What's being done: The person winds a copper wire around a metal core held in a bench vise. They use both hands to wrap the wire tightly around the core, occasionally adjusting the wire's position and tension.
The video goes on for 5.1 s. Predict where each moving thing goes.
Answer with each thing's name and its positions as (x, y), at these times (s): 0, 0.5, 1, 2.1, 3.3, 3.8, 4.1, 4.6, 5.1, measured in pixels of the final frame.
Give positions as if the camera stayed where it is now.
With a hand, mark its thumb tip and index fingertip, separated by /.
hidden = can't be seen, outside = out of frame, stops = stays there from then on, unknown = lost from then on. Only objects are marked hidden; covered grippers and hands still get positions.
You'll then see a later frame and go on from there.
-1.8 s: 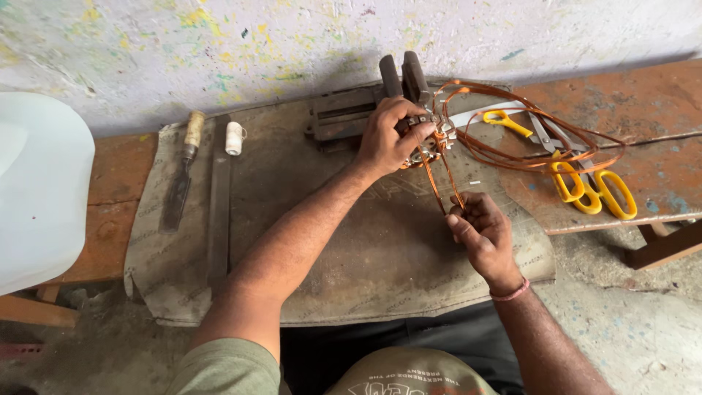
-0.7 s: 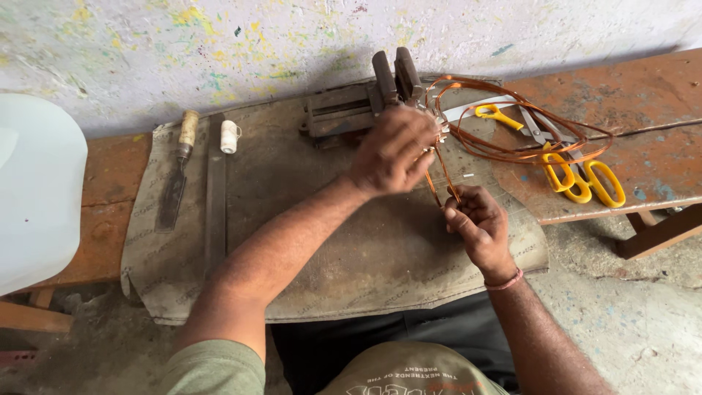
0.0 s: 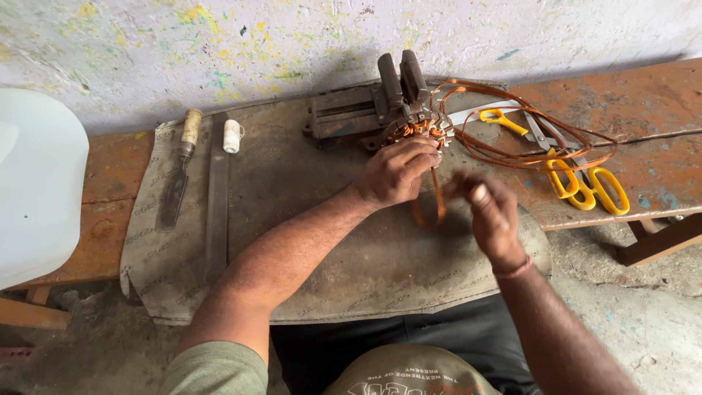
copper wire loop: (431, 200) (427, 196) (376, 135) (371, 123) (378, 125) (378, 127) (383, 126) (377, 133) (441, 141)
left hand: (425, 161)/(435, 158) (427, 167)/(429, 162) (405, 122)/(407, 118) (406, 109)/(399, 109) (408, 109)/(401, 109) (405, 107)/(401, 108) (407, 107)/(402, 105) (407, 105)/(398, 104) (416, 106)/(414, 99)
right hand: (477, 190)/(455, 180) (435, 132)/(427, 118) (415, 142)/(415, 130) (420, 142)/(413, 128) (420, 135)/(423, 119) (417, 140)/(420, 123) (418, 141)/(420, 123) (369, 173)/(372, 138) (466, 159)/(457, 148)

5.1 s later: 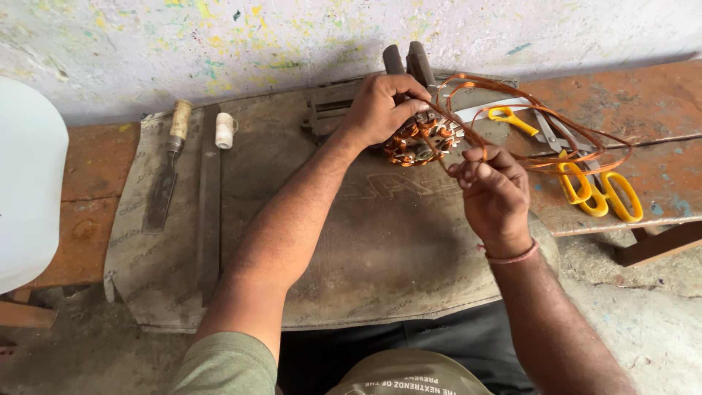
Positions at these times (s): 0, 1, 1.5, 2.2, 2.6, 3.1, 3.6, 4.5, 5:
copper wire loop: (454, 145) (437, 152) (430, 155) (436, 172) (438, 172) (438, 174) (446, 185) (428, 185) (403, 162)
left hand: (426, 105)/(425, 98) (428, 109)/(437, 111) (434, 105)/(439, 103) (442, 138)/(420, 122) (441, 137)/(430, 114) (439, 136)/(423, 119) (446, 173)/(461, 149) (423, 169)/(437, 166) (421, 147)/(417, 142)
right hand: (483, 167)/(473, 155) (429, 184)/(440, 155) (420, 184)/(430, 163) (459, 165)/(453, 187) (463, 173)/(459, 198) (458, 180)/(451, 199) (449, 199)/(443, 197) (468, 141)/(453, 134) (429, 146)/(434, 135)

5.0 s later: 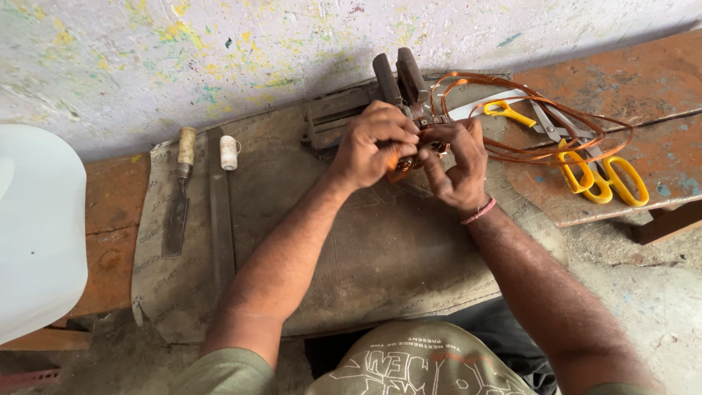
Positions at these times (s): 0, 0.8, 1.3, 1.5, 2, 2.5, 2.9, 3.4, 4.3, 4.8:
copper wire loop: (401, 165) (396, 138) (395, 134) (393, 133) (400, 127) (436, 136) (439, 139) (432, 126) (431, 153) (433, 152)
left hand: (418, 148)/(413, 143) (413, 129)/(417, 125) (415, 121)/(409, 117) (412, 120)/(407, 117) (408, 112)/(402, 113) (422, 113)/(424, 109) (422, 113)/(431, 108) (422, 110)/(433, 110) (440, 129)/(423, 118) (434, 133)/(412, 119)
right hand: (426, 147)/(430, 135) (427, 146)/(416, 134) (426, 146)/(416, 134) (426, 146)/(416, 133) (404, 165)/(410, 141) (461, 165)/(466, 126) (469, 185)/(459, 146) (435, 134)/(440, 125) (432, 179)/(434, 167) (426, 179)/(419, 169)

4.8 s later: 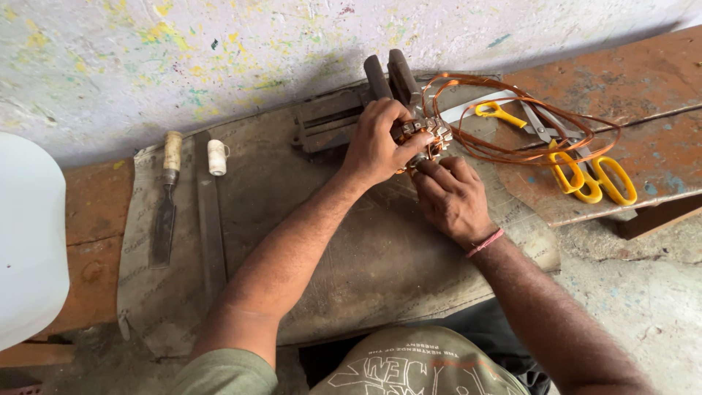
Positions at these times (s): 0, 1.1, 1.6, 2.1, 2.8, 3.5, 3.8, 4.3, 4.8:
left hand: (429, 137)/(407, 124) (408, 114)/(407, 119) (410, 116)/(409, 122) (411, 116)/(408, 122) (428, 133)/(407, 124) (433, 147)/(406, 124) (430, 135)/(408, 122) (424, 154)/(415, 133) (419, 141)/(418, 133)
right hand: (422, 184)/(415, 174) (417, 142)/(417, 131) (420, 143)/(419, 135) (424, 140)/(421, 133) (420, 190)/(423, 162) (412, 211)/(418, 174) stops

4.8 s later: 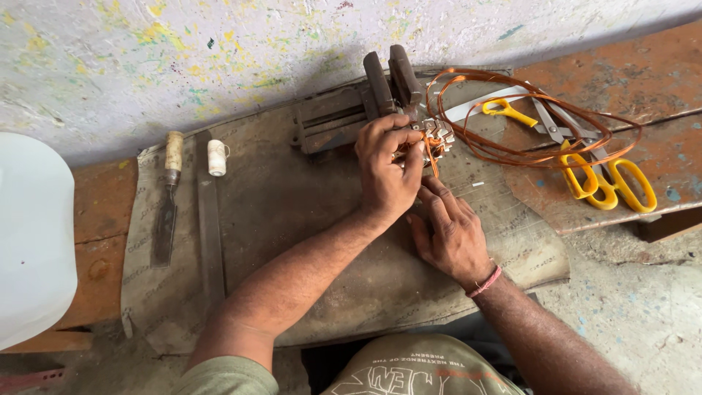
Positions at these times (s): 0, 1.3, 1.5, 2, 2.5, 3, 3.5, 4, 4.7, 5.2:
copper wire loop: (431, 162) (432, 161) (432, 160) (431, 160) (432, 162) (429, 165) (430, 164) (425, 174) (416, 161) (413, 155)
left hand: (419, 145)/(417, 137) (422, 148)/(419, 136) (420, 145)/(419, 139) (419, 142)/(417, 137) (425, 148)/(420, 134) (427, 137)/(412, 121) (430, 140)/(410, 124) (404, 205)/(418, 184) (406, 172)/(412, 155) (404, 163)/(403, 157)
right hand: (412, 218)/(419, 186) (414, 219)/(420, 187) (414, 218)/(421, 186) (413, 218)/(421, 186) (413, 221)/(421, 189) (412, 218)/(423, 178) (409, 202)/(415, 167) (434, 197)/(443, 166) (433, 169)/(424, 144) (411, 164)/(408, 148)

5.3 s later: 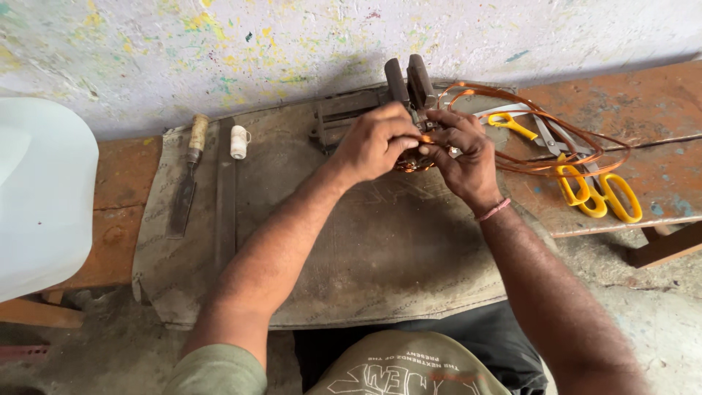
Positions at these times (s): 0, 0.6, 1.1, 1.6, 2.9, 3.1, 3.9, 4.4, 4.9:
copper wire loop: (426, 139) (428, 127) (430, 125) (429, 120) (438, 120) stops
left hand: (416, 142)/(416, 138) (420, 131)/(425, 125) (421, 122)/(420, 116) (425, 113)/(426, 113) (436, 113)/(438, 114) (436, 113)/(437, 114) (443, 121)/(434, 117) (447, 113)/(431, 115) (446, 106)/(425, 114)
right hand: (423, 148)/(427, 137) (430, 138)/(442, 122) (430, 139)/(445, 113) (428, 139)/(445, 113) (440, 130)/(444, 126) (439, 124)/(444, 126) (434, 139)/(441, 133) (435, 142)/(434, 127) (439, 147)/(435, 136)

